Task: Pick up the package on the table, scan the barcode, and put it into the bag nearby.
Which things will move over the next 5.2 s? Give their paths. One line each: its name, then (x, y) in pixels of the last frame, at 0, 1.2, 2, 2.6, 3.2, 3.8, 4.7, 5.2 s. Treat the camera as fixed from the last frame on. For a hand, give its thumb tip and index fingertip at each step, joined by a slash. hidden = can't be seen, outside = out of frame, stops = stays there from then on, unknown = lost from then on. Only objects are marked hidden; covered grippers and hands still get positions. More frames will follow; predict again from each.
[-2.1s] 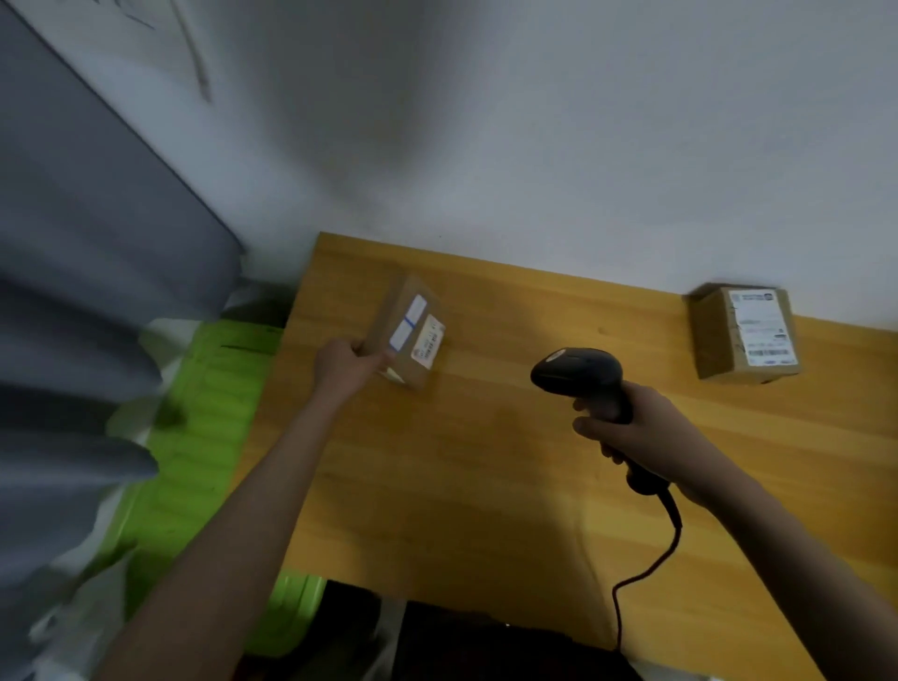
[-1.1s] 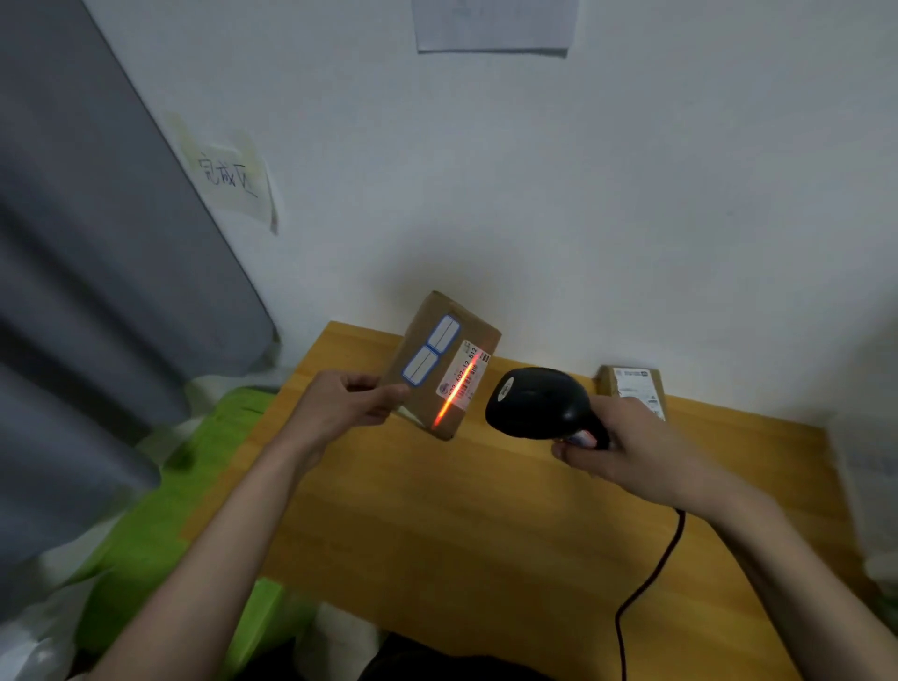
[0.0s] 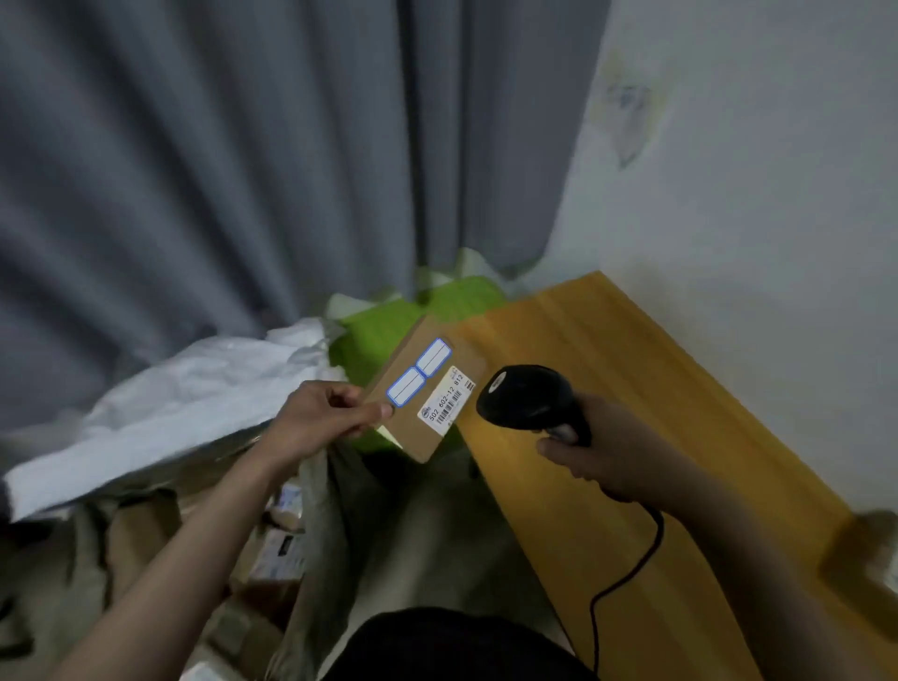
flat cardboard box with blue-edged stickers: (425, 389) (290, 575) stops
cardboard box with large white shipping label: (870, 564) (870, 564) (870, 564) (870, 564) (889, 565) (867, 619) (878, 618) (806, 527)
black corded barcode scanner: (544, 407) (348, 504) (612, 505) outside outside outside outside outside
left hand: (392, 413)/(371, 423) (264, 628)/(242, 581) (456, 423)/(454, 391) (787, 581)/(774, 536) outside/(865, 551) (869, 612)/(858, 590) outside/(891, 629) (856, 599)/(808, 553)
right hand: (539, 444)/(540, 431) (346, 543)/(352, 526) (596, 542)/(599, 535) outside outside outside outside outside

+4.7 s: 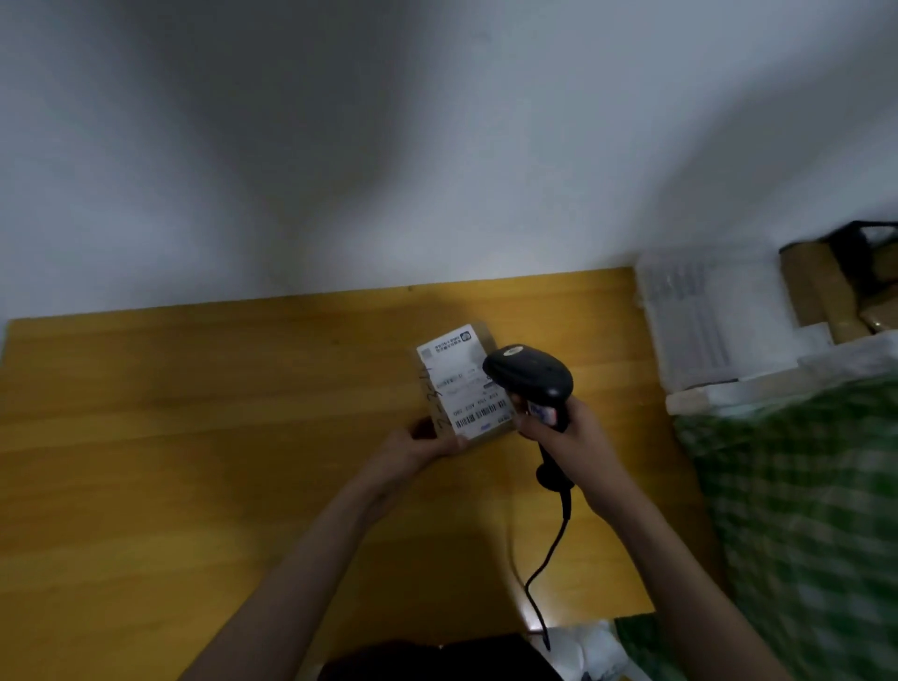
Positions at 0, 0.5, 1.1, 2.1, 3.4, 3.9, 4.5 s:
cardboard box with large white shipping label: (464, 386) (351, 496) outside outside outside outside outside
black corded barcode scanner: (539, 392) (456, 471) outside outside outside outside outside
left hand: (470, 446)/(462, 425) (381, 598)/(352, 540) outside outside outside outside outside
right hand: (516, 416)/(516, 399) (444, 523)/(422, 484) outside outside outside outside outside

